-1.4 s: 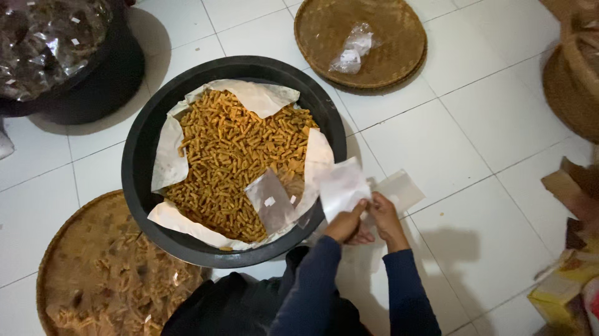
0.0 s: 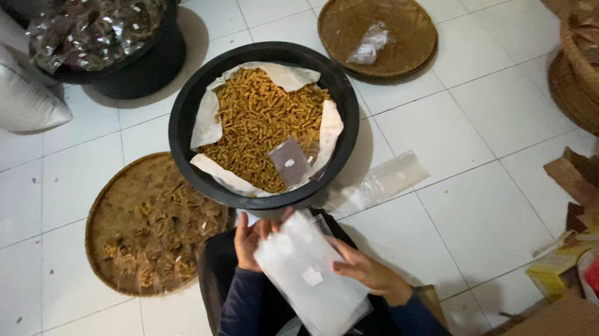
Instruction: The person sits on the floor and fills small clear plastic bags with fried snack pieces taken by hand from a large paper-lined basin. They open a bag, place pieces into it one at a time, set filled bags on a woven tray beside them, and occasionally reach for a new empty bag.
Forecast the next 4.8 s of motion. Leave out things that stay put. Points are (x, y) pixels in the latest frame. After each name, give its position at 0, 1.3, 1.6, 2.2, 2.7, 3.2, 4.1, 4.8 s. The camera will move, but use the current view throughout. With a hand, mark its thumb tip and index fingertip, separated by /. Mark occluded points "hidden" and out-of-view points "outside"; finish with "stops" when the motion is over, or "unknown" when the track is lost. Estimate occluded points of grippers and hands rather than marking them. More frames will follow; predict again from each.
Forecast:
stack of clear plastic bags: (309, 273) (405, 179) (394, 176) (382, 173) stops
left hand: (241, 213)/(262, 240) (215, 190)/(220, 186) (186, 215)/(193, 212) (198, 225)/(205, 221) (205, 218)/(210, 215) (197, 225)/(203, 219) (212, 205)/(217, 201) (289, 189)/(290, 180)
right hand: (333, 263)/(322, 239) (406, 184)/(429, 178) (394, 185)/(412, 185) (337, 203)/(343, 185) (328, 200)/(328, 200) (383, 195)/(388, 197) (376, 272)/(388, 251) (367, 192)/(370, 185)

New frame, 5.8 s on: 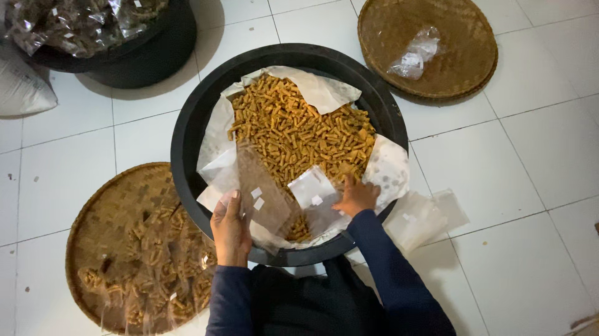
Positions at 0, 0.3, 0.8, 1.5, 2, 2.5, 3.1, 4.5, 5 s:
small clear labelled plastic bag: (316, 198) (316, 200) (449, 203) hidden hidden hidden hidden hidden hidden
small clear labelled plastic bag: (259, 193) (260, 195) (257, 207) (282, 208) (321, 204) (295, 205) (300, 205) (280, 196) (273, 195)
small clear labelled plastic bag: (251, 187) (250, 188) (249, 200) (285, 206) (377, 221) hidden hidden hidden hidden
left hand: (234, 195)/(236, 192) (233, 196)/(236, 193) (227, 202)/(231, 201) (260, 203)/(262, 203) (305, 203)/(312, 200) (275, 199)/(274, 194) (281, 190)/(289, 190) (290, 203)/(283, 197) (300, 209)/(298, 201)
right hand: (330, 208)/(347, 170) (322, 206)/(330, 195) (431, 219)/(434, 220) (394, 223)/(407, 219) (377, 215)/(373, 208) (412, 230)/(423, 233) (307, 188)/(304, 177) (289, 201)/(287, 193) (313, 186)/(307, 186)

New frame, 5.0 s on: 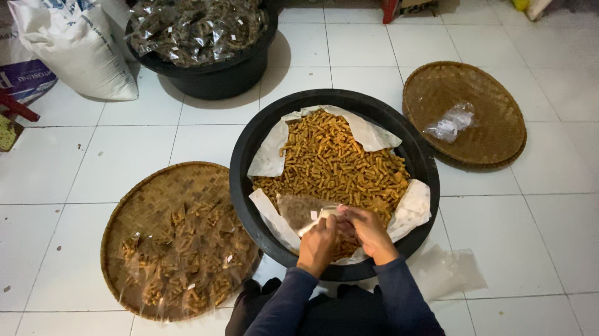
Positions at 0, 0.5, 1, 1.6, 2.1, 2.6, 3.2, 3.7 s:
small clear labelled plastic bag: (307, 213) (322, 205) (309, 205) (290, 204) (291, 202) (297, 202) (308, 204) (314, 209)
handful of fried snack sticks: hidden hidden hidden hidden hidden (313, 246) (336, 215) (326, 196)
left hand: (330, 231)/(329, 223) (318, 220)/(316, 215) (322, 233)/(325, 222) (290, 207)/(287, 201) (289, 206)/(287, 202) (295, 204)/(292, 198) (307, 206)/(302, 206) (311, 206)/(306, 205)
right hand: (344, 213)/(338, 213) (328, 225)/(325, 206) (337, 235)/(331, 226) (303, 214)/(301, 196) (311, 240)/(313, 220) (319, 246)/(308, 231) (331, 219)/(329, 210) (322, 207)/(322, 194)

